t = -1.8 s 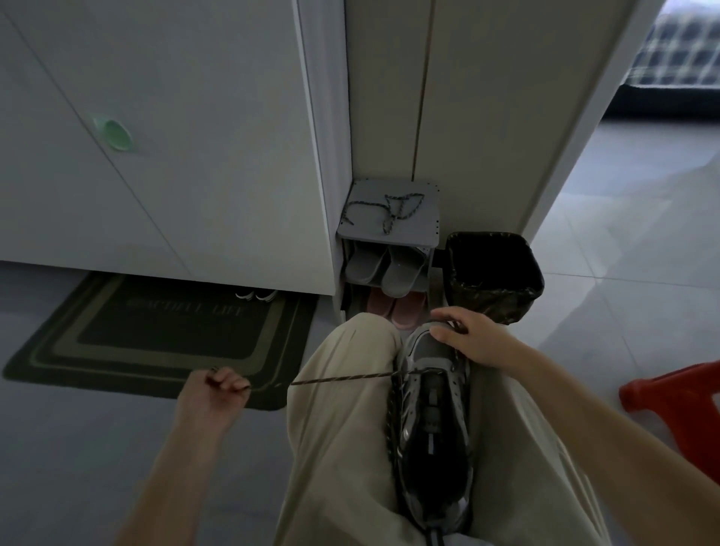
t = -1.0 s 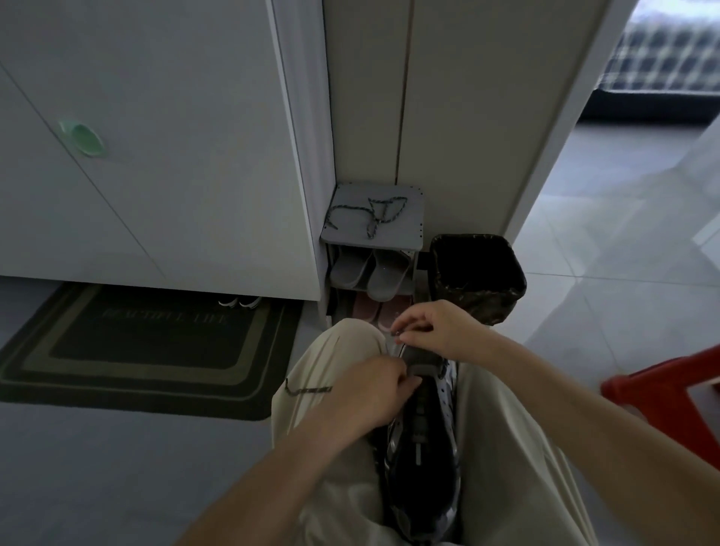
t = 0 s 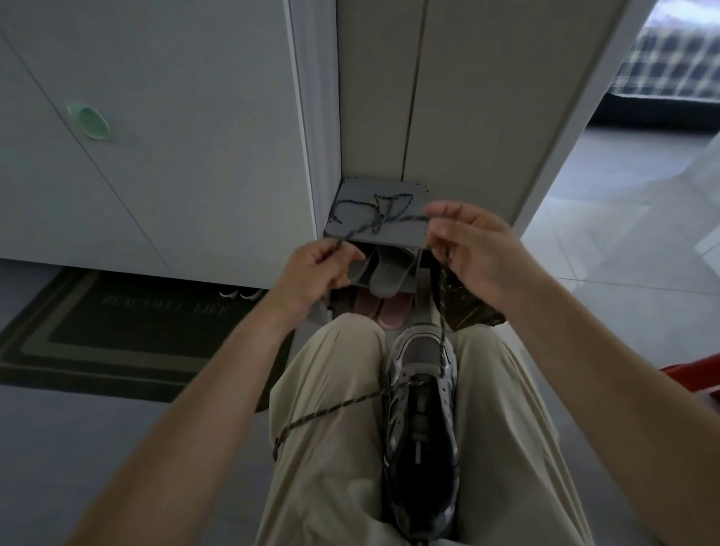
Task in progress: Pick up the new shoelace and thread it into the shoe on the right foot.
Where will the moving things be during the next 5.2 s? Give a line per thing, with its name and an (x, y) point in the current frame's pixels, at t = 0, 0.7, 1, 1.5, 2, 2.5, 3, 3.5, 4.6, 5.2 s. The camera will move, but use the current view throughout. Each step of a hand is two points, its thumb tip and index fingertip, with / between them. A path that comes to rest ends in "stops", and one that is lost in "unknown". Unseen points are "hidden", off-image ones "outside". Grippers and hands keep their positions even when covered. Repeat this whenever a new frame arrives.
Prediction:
dark speckled shoelace: (411, 220) (367, 317) (387, 317) (394, 319) (401, 320) (405, 321) (403, 322) (395, 324) (382, 333) (422, 371)
left hand: (354, 248)/(364, 259) (363, 337)/(367, 345) (384, 355)/(387, 353) (399, 355)/(400, 351) (395, 351)/(395, 351) (406, 353)/(407, 347) (403, 357)/(407, 349) (405, 365)/(405, 357) (402, 390)/(388, 355) (402, 388)/(393, 352)
right hand: (428, 230)/(423, 213) (375, 284)/(357, 264) (407, 378)/(404, 377) (420, 384)/(420, 390) (414, 379)/(411, 374) (414, 381)/(412, 374) (413, 383)/(410, 376) (414, 384)/(412, 375) (427, 385)/(435, 390) (418, 372)/(424, 361)

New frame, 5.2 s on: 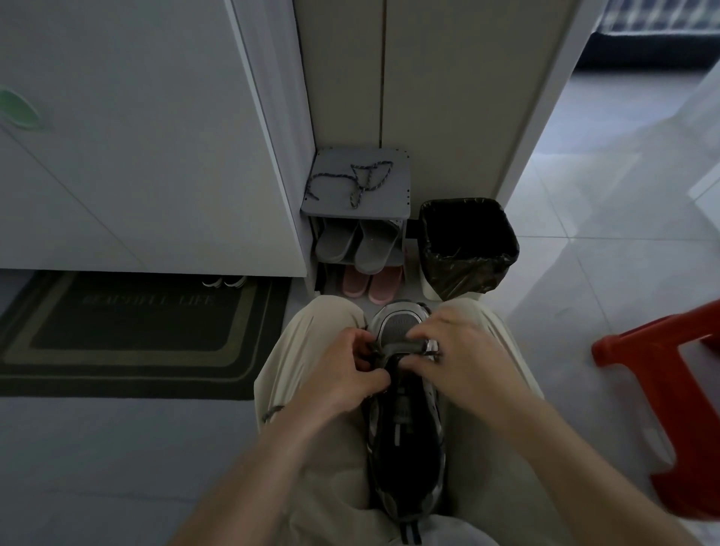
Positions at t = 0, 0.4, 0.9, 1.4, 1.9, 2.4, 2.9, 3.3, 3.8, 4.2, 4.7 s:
dark speckled shoelace: (405, 353) (434, 361) (438, 363) (381, 322) (470, 361) (399, 362) (394, 359) (398, 364) (419, 373) (415, 359) (423, 356)
left hand: (387, 372)/(377, 334) (392, 359)/(369, 319) (378, 299)/(381, 285) (403, 369)/(391, 328) (394, 366)/(393, 323) (395, 369)/(392, 328) (397, 374)/(388, 330) (388, 374)/(385, 329) (396, 367)/(401, 349) (410, 374)/(405, 355) (382, 343)/(381, 340)
right hand: (401, 355)/(407, 342) (468, 357)/(469, 365) (462, 369)/(468, 381) (407, 347)/(445, 375) (556, 345)/(572, 378) (399, 365)/(404, 354) (391, 349)/(391, 337) (412, 393)/(425, 396) (460, 390)/(471, 396) (423, 356)/(440, 364) (494, 342)/(496, 343)

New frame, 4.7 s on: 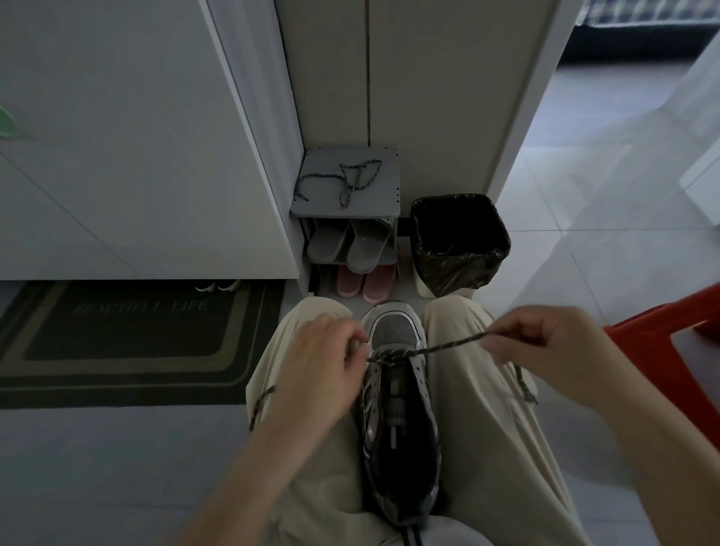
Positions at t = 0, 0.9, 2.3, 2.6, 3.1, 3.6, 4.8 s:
dark speckled shoelace: (411, 353) (424, 354) (419, 351) (421, 350) (407, 358) (367, 370) (372, 368)
left hand: (371, 343)/(370, 339) (389, 392)/(379, 412) (421, 370)/(423, 352) (421, 365)/(419, 354) (384, 364)/(383, 370) (270, 419)/(271, 421) (292, 416)/(290, 418)
right hand: (481, 338)/(482, 339) (491, 309)/(483, 312) (433, 354)/(426, 361) (429, 354)/(426, 361) (417, 375)/(445, 343) (414, 371)/(432, 313) (419, 378)/(421, 343)

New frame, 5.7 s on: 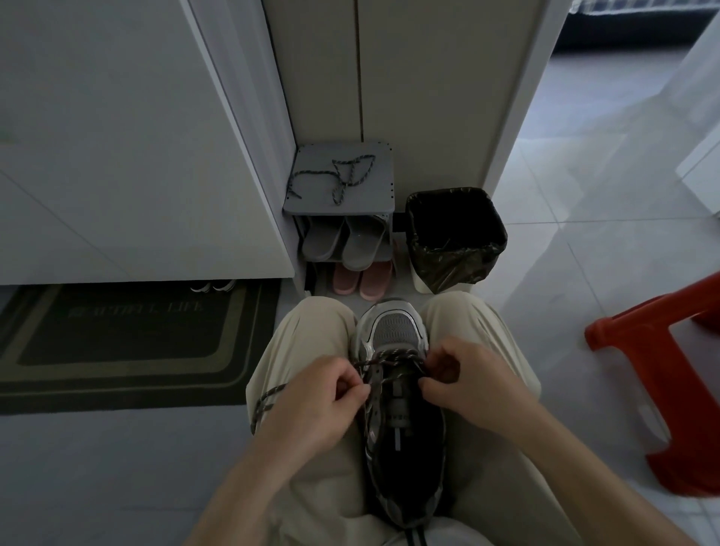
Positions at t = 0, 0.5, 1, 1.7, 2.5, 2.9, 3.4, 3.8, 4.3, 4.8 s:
dark speckled shoelace: (388, 360) (366, 351) (364, 223) (333, 310) (371, 345) (376, 350) (370, 345) (405, 362) (365, 340) (404, 362)
left hand: (370, 380)/(362, 388) (363, 345)/(354, 356) (298, 315)/(310, 318) (352, 370)/(354, 374) (372, 348)/(364, 350) (381, 356)/(374, 356) (381, 374)/(370, 358) (380, 372)/(362, 354) (382, 372)/(369, 362) (375, 376)/(358, 366)
right hand: (417, 382)/(428, 371) (366, 358)/(366, 346) (384, 206)/(375, 224) (340, 297)/(333, 290) (387, 373)/(383, 368) (385, 369)/(375, 362) (387, 370)/(390, 369) (531, 365)/(533, 360) (386, 380)/(387, 380) (496, 374)/(502, 376)

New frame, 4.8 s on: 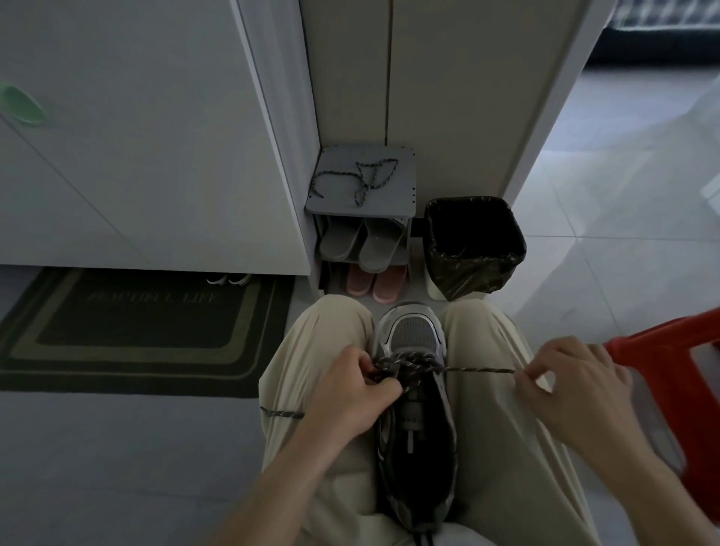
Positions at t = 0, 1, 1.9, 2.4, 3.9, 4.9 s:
dark speckled shoelace: (422, 366) (422, 364) (453, 352) (460, 326) (437, 364) (391, 376)
grey and black sneaker: (414, 417) (416, 415) (426, 423) (426, 423) (428, 429) (420, 418)
left hand: (394, 377)/(377, 366) (396, 380)/(395, 371) (429, 356)/(438, 356) (489, 382)/(501, 412) (447, 391)/(444, 372) (278, 396)/(279, 394)
right hand: (516, 384)/(523, 387) (480, 359)/(484, 371) (496, 314)/(500, 319) (519, 288)/(519, 280) (465, 389)/(460, 392) (436, 398)/(449, 318)

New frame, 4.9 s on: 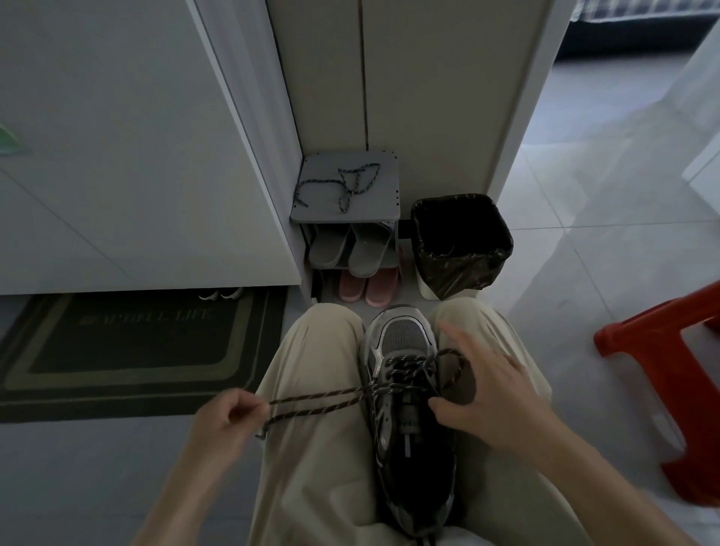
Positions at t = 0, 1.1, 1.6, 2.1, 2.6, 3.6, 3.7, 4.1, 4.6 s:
dark speckled shoelace: (382, 381) (397, 381) (396, 383) (365, 372) (349, 303) (376, 356) (380, 356) (381, 364) (396, 371)
left hand: (271, 410)/(271, 408) (349, 422)/(341, 424) (362, 436)/(350, 459) (335, 367)/(340, 364) (321, 363)/(324, 361) (376, 381)/(378, 375) (379, 381)/(381, 376) (391, 382)/(385, 380) (393, 401)/(366, 382)
right hand: (426, 400)/(434, 318) (430, 400)/(434, 373) (427, 400)/(430, 377) (385, 373)/(389, 365) (345, 294)/(347, 300) (398, 366)/(401, 368) (405, 380)/(405, 379) (393, 396)/(386, 389) (454, 379)/(450, 373)

